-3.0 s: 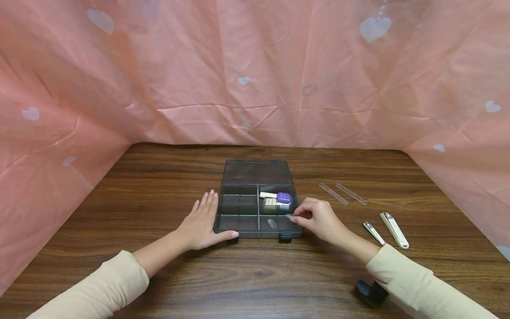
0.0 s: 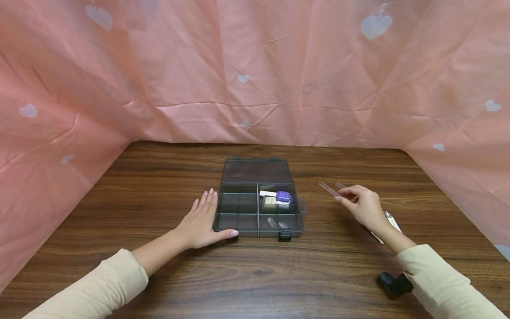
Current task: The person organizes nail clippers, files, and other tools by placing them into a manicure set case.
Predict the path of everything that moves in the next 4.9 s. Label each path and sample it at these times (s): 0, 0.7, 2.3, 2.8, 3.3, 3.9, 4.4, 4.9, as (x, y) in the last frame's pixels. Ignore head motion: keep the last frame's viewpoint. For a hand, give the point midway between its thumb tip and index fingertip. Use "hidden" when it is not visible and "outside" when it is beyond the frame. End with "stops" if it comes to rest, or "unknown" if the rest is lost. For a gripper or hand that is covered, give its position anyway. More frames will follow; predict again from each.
clear glass nail file: (331, 191) (331, 191) (333, 193) (332, 192) (332, 192) (331, 193) (327, 188) (310, 189)
right hand: (342, 196) (350, 198) (351, 202) (351, 199) (349, 198) (351, 196) (346, 191) (331, 193)

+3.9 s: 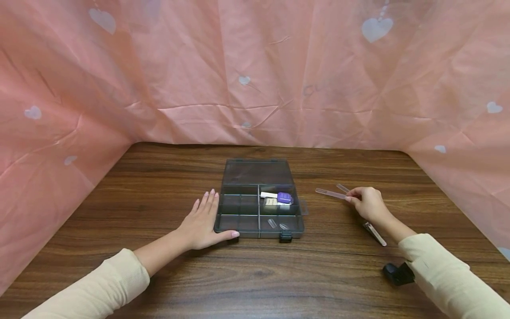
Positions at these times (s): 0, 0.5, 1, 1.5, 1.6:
clear glass nail file: (332, 194) (328, 190) (311, 191) (298, 194) (295, 194)
right hand: (352, 197) (347, 192) (332, 195) (319, 197) (317, 198)

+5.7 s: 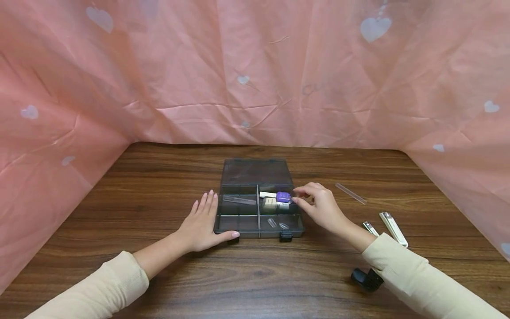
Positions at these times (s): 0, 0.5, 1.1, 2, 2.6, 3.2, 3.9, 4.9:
clear glass nail file: (351, 193) (351, 193) (351, 193) (351, 193) (352, 193) (352, 193) (352, 192) (341, 194)
right hand: (298, 196) (319, 196) (345, 196) (369, 195) (370, 202) (369, 203) (369, 195) (358, 196)

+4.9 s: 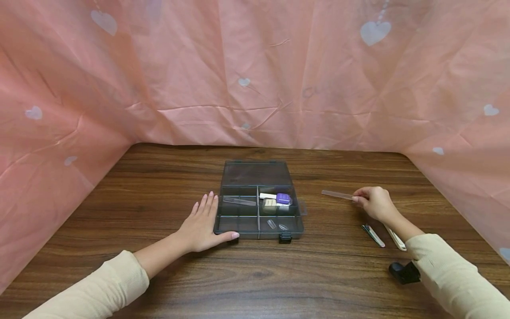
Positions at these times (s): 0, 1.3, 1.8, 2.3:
clear glass nail file: (339, 195) (321, 190) (304, 192) (281, 196)
right hand: (358, 198) (342, 195) (326, 196) (304, 200)

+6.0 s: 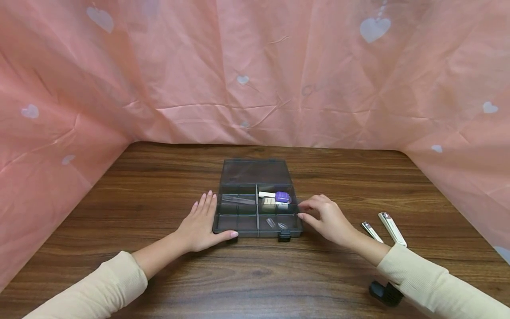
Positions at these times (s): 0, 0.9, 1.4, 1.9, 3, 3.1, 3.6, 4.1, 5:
small silver nail clipper: (372, 232) (372, 232) (372, 232) (372, 232) (369, 232) (369, 232) (366, 235) (365, 233) (361, 232)
right hand: (303, 212) (334, 220) (351, 213) (373, 223) (381, 238) (380, 238) (380, 235) (372, 240) (372, 237)

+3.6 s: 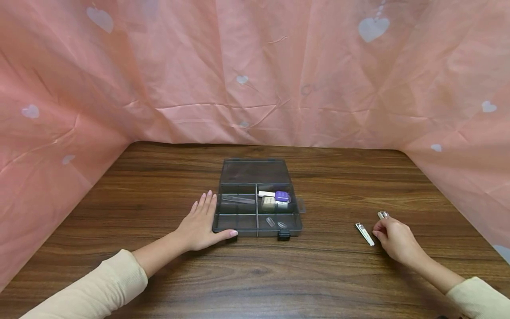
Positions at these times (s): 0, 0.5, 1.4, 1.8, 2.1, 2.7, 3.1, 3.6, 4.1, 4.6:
small silver nail clipper: (365, 234) (364, 232) (360, 231) (362, 231) (362, 227) (352, 236) (350, 231) (345, 222) (329, 210) (312, 206)
right hand: (379, 234) (371, 239) (371, 236) (372, 237) (373, 232) (360, 239) (361, 239) (354, 229) (338, 216) (321, 211)

